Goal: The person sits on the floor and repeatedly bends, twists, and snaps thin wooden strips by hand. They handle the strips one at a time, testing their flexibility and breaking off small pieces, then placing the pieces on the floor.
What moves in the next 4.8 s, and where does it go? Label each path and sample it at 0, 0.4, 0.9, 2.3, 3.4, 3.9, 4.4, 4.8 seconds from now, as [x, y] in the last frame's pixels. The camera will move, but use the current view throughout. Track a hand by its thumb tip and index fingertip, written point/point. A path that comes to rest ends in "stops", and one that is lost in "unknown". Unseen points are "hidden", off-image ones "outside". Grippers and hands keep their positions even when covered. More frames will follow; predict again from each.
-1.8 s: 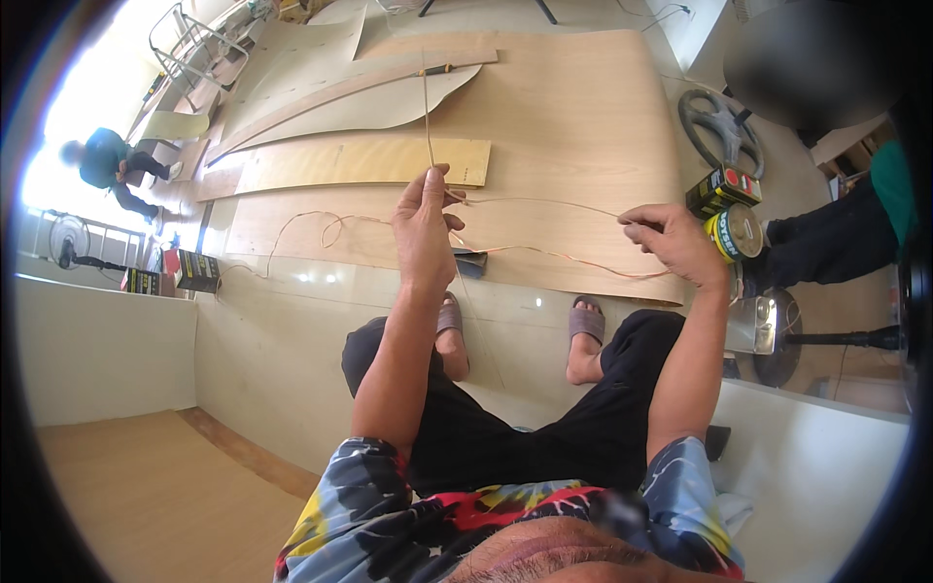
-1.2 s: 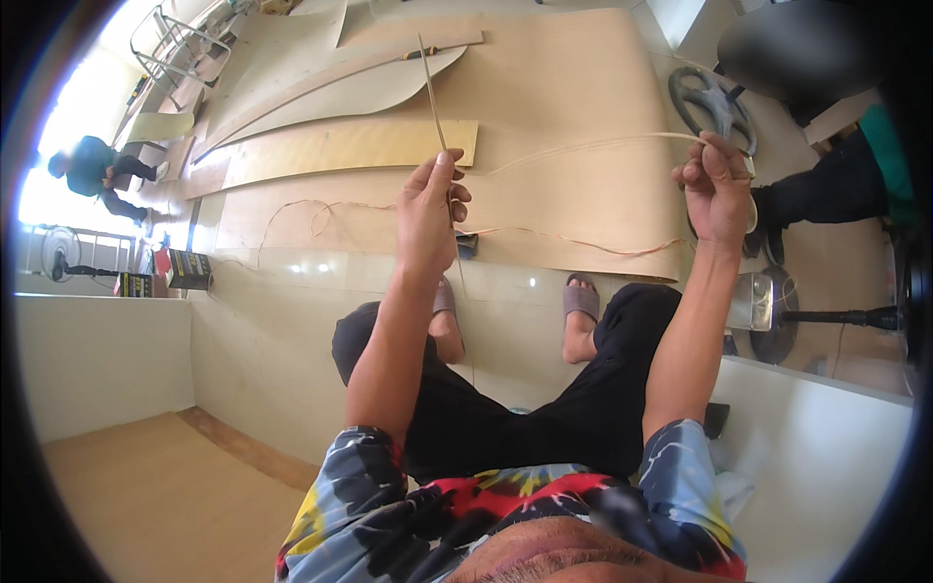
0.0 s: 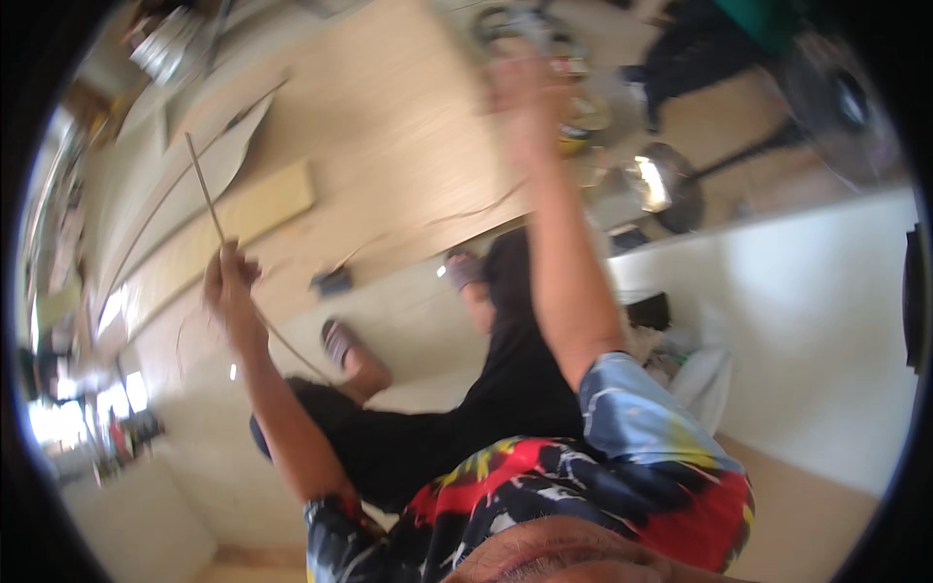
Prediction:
thin wooden veneer strip: [222, 240] [314, 202] [341, 213] [402, 276] hidden hidden hidden [350, 263]
thin wooden veneer strip: [541, 154] [398, 242] [325, 174] [413, 277] hidden hidden hidden [343, 254]
left hand: [224, 252]/[234, 243] [312, 223]/[315, 216] [348, 237]/[344, 225] [279, 214]/[295, 199] [328, 219]/[333, 213] [342, 230]/[343, 218] [309, 217]/[299, 199] [288, 211]/[279, 191]
right hand: [521, 66]/[511, 65] [332, 130]/[320, 146] [316, 146]/[319, 176] [298, 212]/[292, 225] [245, 448]/[190, 364] [241, 502]/[183, 459] [285, 179]/[287, 166] [319, 202]/[320, 218]

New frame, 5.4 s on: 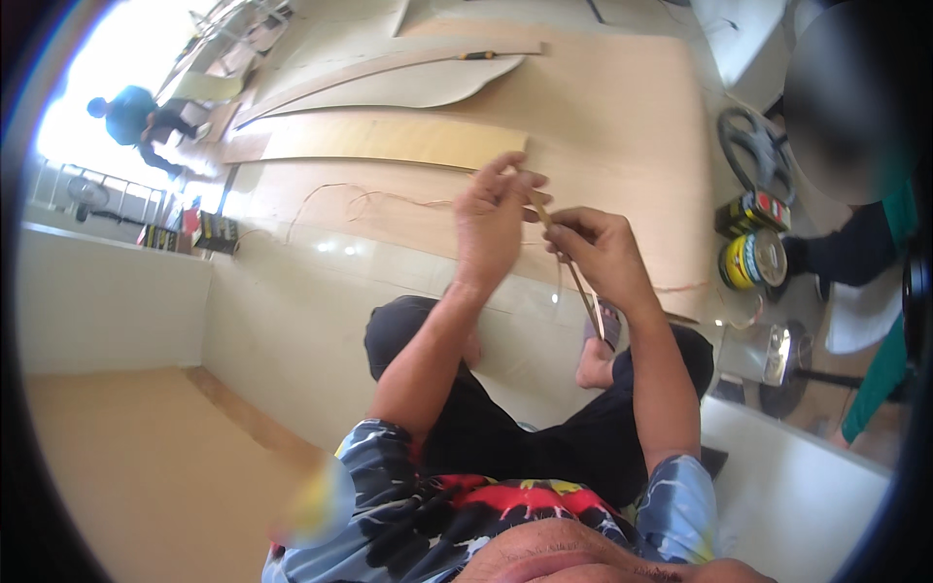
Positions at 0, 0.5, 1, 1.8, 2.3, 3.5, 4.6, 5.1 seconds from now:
thin wooden veneer strip: [582, 291] [536, 207] [520, 192] [538, 202] [548, 204] [576, 236] [580, 234] [575, 228]
thin wooden veneer strip: [586, 284] [540, 212] [524, 198] [541, 205] [553, 209] [594, 221] [592, 220] [580, 224]
left hand: [525, 177]/[521, 157] [512, 172]/[503, 147] [503, 166]/[490, 142] [524, 181]/[509, 148] [538, 178]/[532, 149] [543, 187]/[549, 155] stops
right hand: [552, 231]/[545, 225] [544, 227]/[539, 192] [545, 227]/[532, 210] [547, 226]/[541, 208] [557, 223]/[554, 203] [589, 229]/[590, 212] [596, 234]/[598, 217] [590, 243]/[590, 226]

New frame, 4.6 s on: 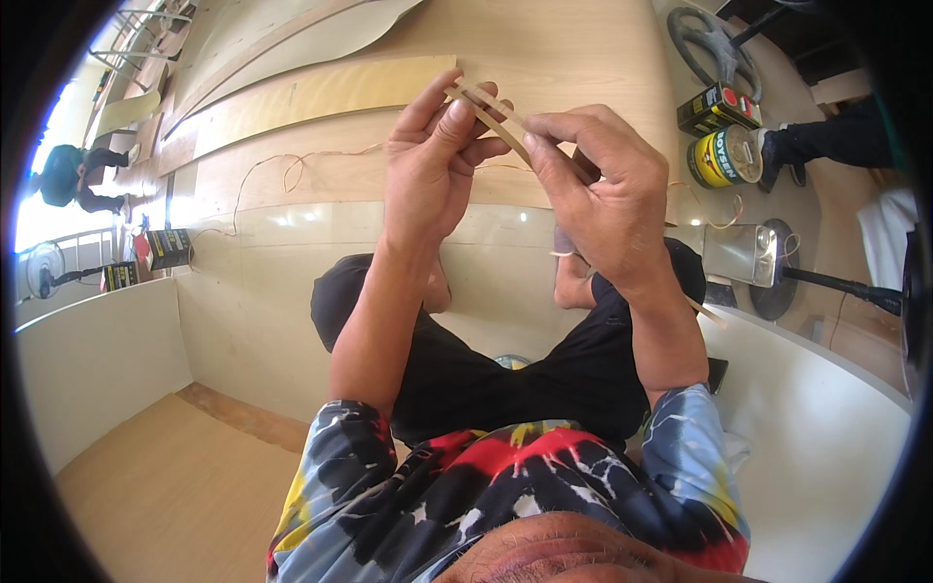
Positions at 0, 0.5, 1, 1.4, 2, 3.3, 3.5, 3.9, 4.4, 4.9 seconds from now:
thin wooden veneer strip: [516, 147] [507, 141] [504, 139] [499, 135] [500, 130] [481, 128] [479, 128] [456, 120] hidden hidden
thin wooden veneer strip: [528, 128] [513, 135] [510, 135] [505, 135] [504, 134] [483, 132] [481, 132] [462, 124] hidden hidden
left hand: [453, 105]/[457, 69] [459, 108]/[458, 69] [465, 107]/[459, 68] [463, 109]/[459, 71] [481, 104]/[478, 88] [466, 128]/[467, 111] [465, 116]/[466, 106] [446, 98]/[434, 89] [401, 77]/[377, 63] [374, 83]/[349, 73]
right hand: [535, 144]/[533, 123] [529, 156]/[524, 136] [524, 153]/[519, 134] [515, 155]/[514, 135] [508, 137]/[510, 127] [497, 150]/[483, 130] [482, 143]/[486, 137] [467, 152]/[471, 150] [374, 136]/[372, 150] [306, 117]/[282, 120]

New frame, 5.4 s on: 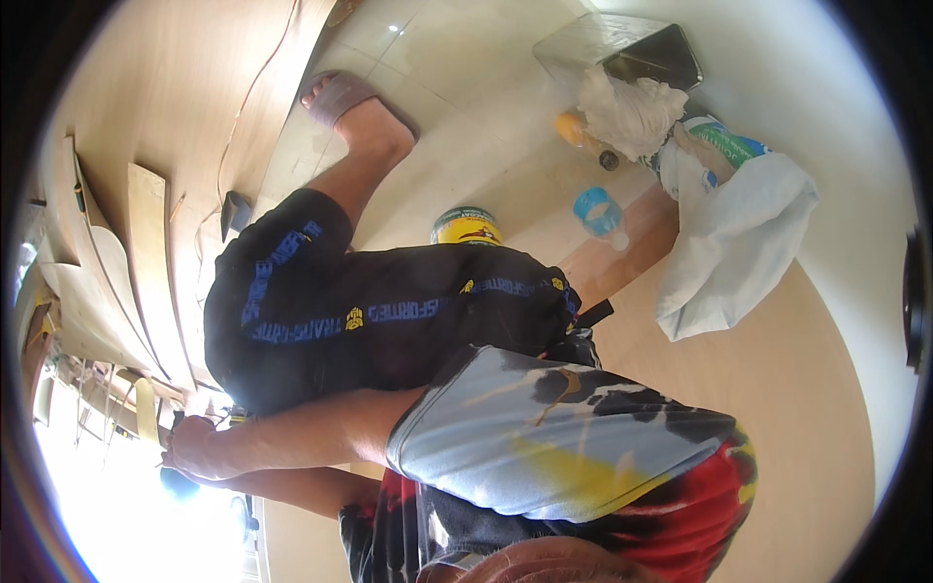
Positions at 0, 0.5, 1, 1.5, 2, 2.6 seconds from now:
thin wooden veneer strip: hidden hidden hidden [233, 391] [215, 385] [182, 388]
thin wooden veneer strip: hidden hidden hidden [242, 393] [224, 385] [190, 388]
left hand: [136, 427]/[134, 425] [138, 416]/[139, 405] [134, 398]/[134, 383] [139, 417]/[138, 408] [142, 422]/[138, 411] [136, 408]/[126, 400]
right hand: [182, 442]/[184, 436] [163, 397]/[160, 405] [186, 377]/[187, 370] [170, 401]/[168, 387] [164, 388]/[170, 373] [139, 385]/[148, 376]

